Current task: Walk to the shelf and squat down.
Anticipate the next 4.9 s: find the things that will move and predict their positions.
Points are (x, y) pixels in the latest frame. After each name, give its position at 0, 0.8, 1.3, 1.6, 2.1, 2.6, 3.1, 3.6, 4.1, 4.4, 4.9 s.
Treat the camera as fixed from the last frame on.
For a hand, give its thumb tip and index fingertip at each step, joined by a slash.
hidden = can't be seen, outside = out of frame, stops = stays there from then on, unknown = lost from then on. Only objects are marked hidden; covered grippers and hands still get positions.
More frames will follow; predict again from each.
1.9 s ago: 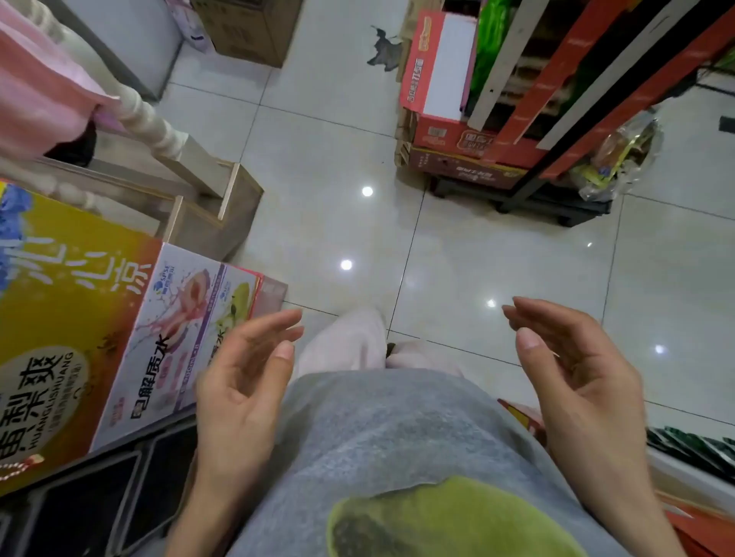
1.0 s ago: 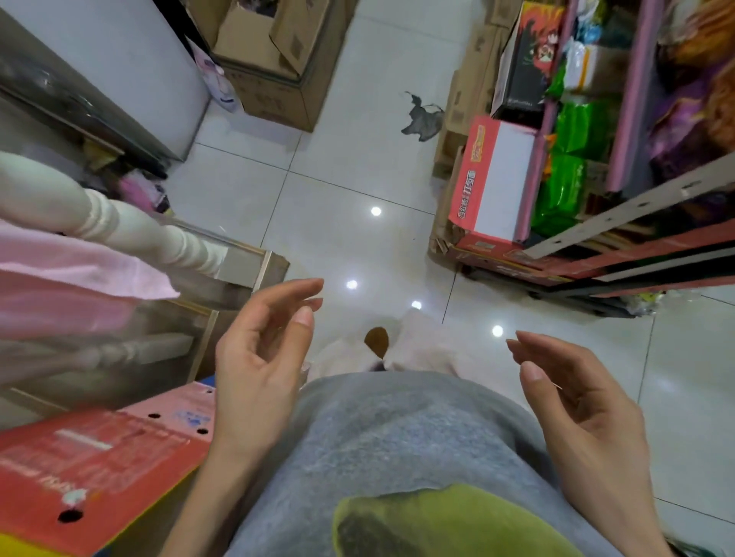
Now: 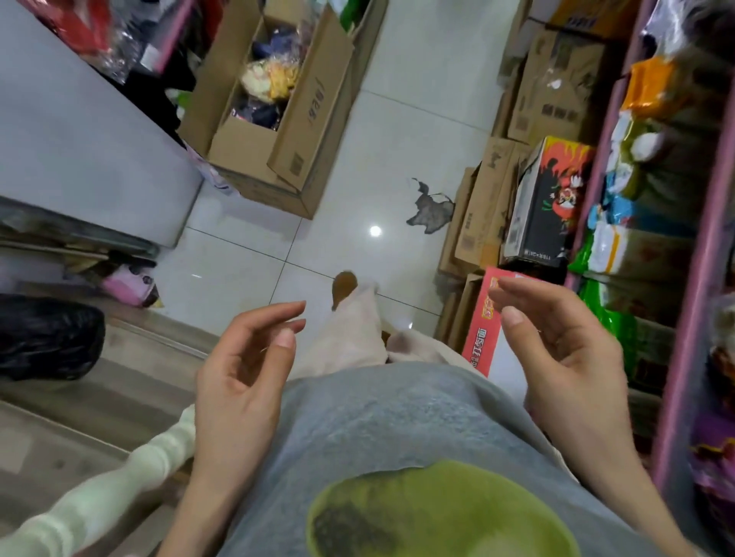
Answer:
left hand: (289, 329)/(300, 308) outside outside outside outside outside outside outside outside outside outside
right hand: (504, 312)/(497, 283) (456, 4)/outside outside outside outside outside outside outside outside outside outside

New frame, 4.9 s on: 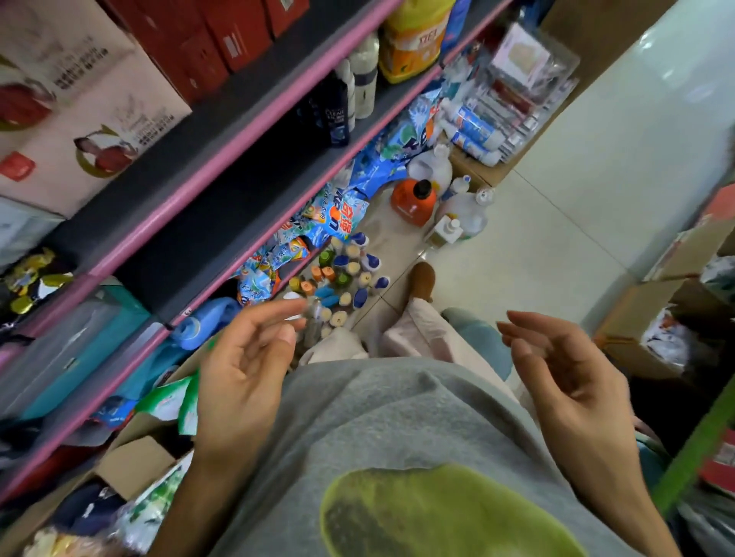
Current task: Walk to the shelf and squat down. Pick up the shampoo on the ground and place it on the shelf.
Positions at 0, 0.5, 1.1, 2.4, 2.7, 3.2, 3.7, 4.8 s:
white flip-cap shampoo bottle with red label: (358, 300) (358, 300) (358, 300) (371, 307) (370, 311) (343, 300) (274, 209) (281, 173)
large pump shampoo bottle with pink flower: (378, 286) (378, 286) (378, 286) (384, 289) (385, 290) (360, 254) (342, 181) (368, 269)
left hand: (290, 328)/(304, 305) (345, 260)/(344, 237) (295, 340)/(288, 323) (370, 305)/(359, 304) (372, 303)/(358, 298) (338, 280)/(322, 281) (258, 178)/(229, 178) (382, 258)/(367, 250)
right hand: (517, 343)/(508, 321) (549, 149)/(534, 131) (390, 200)/(376, 197) (388, 288)/(385, 282) (380, 286)/(380, 280) (359, 219)/(359, 222) (375, 155)/(371, 158) (354, 235)/(340, 236)

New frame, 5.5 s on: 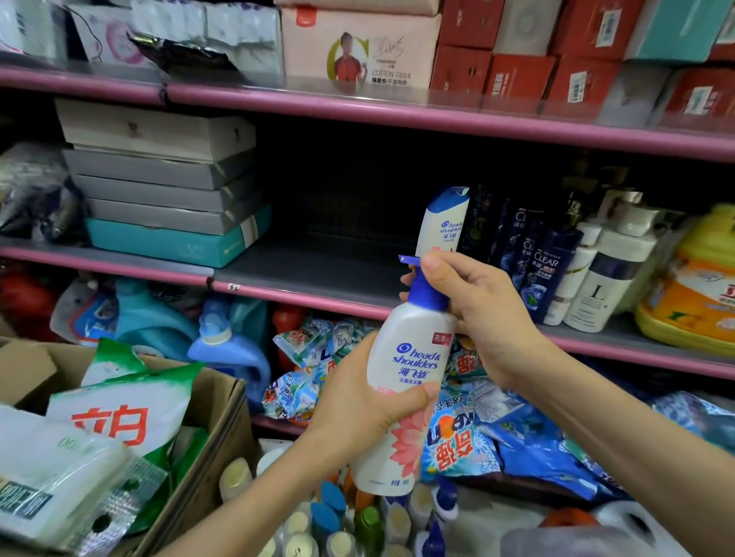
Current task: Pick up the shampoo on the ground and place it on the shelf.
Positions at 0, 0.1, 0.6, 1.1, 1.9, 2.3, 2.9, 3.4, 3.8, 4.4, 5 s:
large pump shampoo bottle with pink flower: (404, 390) (403, 394) (387, 396) (394, 398) (331, 283) (313, 221) (297, 200) (299, 192) (298, 190) (296, 206) (296, 206)
left hand: (437, 391)/(415, 345) (437, 396)/(417, 352) (420, 397)/(402, 357) (425, 398)/(411, 360) (356, 321)/(313, 274) (330, 262)/(291, 219) (316, 239)/(285, 227) (315, 227)/(290, 216) (314, 223)/(288, 213) (297, 227)/(299, 221) (354, 491)/(358, 478)
right hand: (424, 259)/(407, 263) (426, 260)/(404, 263) (418, 271)/(392, 269) (411, 269)/(390, 271) (317, 235)/(321, 239) (311, 168)/(308, 182) (286, 166)/(292, 159) (290, 159)/(302, 150) (296, 170)/(309, 158) (303, 208)/(305, 201) (377, 468)/(382, 455)

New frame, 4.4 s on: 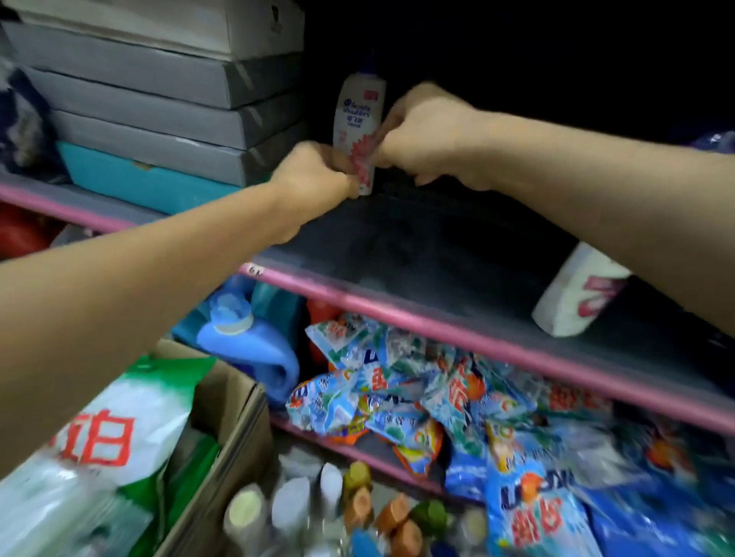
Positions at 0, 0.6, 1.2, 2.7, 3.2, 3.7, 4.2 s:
pump shampoo bottle with lemon label: outside outside outside outside outside outside (221, 523)
small pump shampoo bottle with pink flower: outside outside outside outside (544, 308) (542, 291) (550, 294)
left hand: (361, 184)/(365, 175) outside outside (418, 550)/(410, 522) (222, 371)/(230, 351) (195, 407)/(225, 372) (294, 364)/(296, 360)
right hand: (377, 151)/(380, 139) outside outside outside (727, 382)/(692, 375) (614, 349)/(566, 347) outside/(340, 366)

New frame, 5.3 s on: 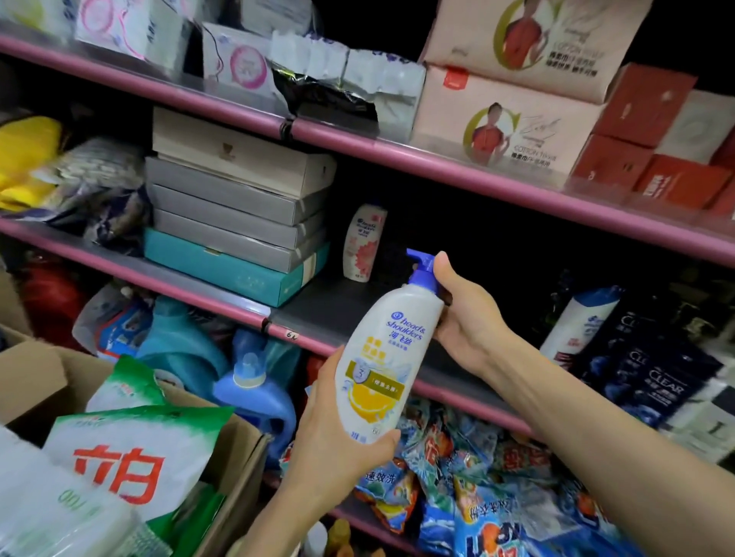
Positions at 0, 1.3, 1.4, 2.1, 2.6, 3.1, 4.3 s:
pump shampoo bottle with lemon label: (386, 358) (360, 244) stops
small pump shampoo bottle with pink flower: (497, 367) (497, 367) (497, 367) (497, 367) (513, 389) (493, 368) (466, 320)
left hand: (399, 440)/(366, 350) (375, 272)/(346, 245) (374, 270)/(344, 242) (370, 272)/(338, 246) (485, 356)/(484, 342) (497, 412)/(494, 372) (483, 343)/(469, 317)
right hand: (434, 254)/(414, 273) (360, 233)/(376, 214) (359, 231)/(376, 213) (370, 236)/(379, 229) (479, 346)/(480, 332) (483, 367)/(470, 332) (491, 249)/(490, 245)

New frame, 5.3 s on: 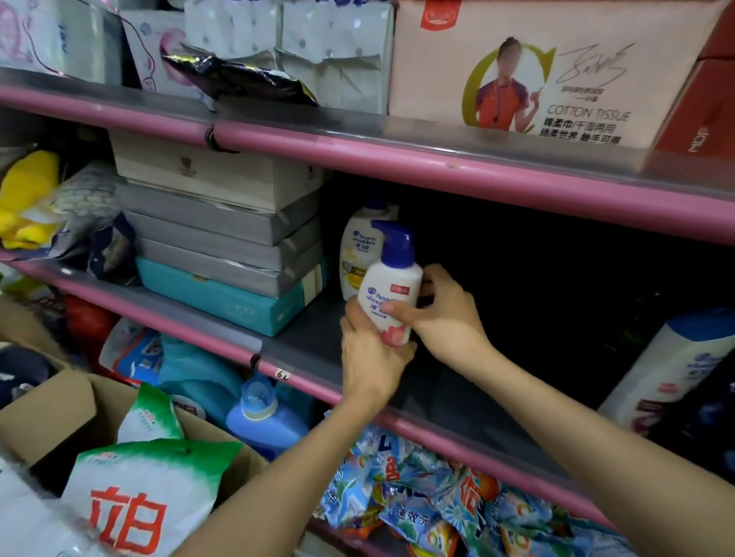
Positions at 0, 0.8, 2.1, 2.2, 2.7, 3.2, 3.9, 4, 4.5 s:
small pump shampoo bottle with pink flower: (389, 293) (352, 258) (343, 359) (343, 359) hidden hidden hidden hidden hidden
left hand: (414, 345)/(367, 304) (375, 291)/(337, 267) outside outside outside outside outside outside outside
right hand: (380, 305)/(404, 282) (347, 257)/(367, 241) (372, 552)/(361, 529) outside outside outside outside outside outside

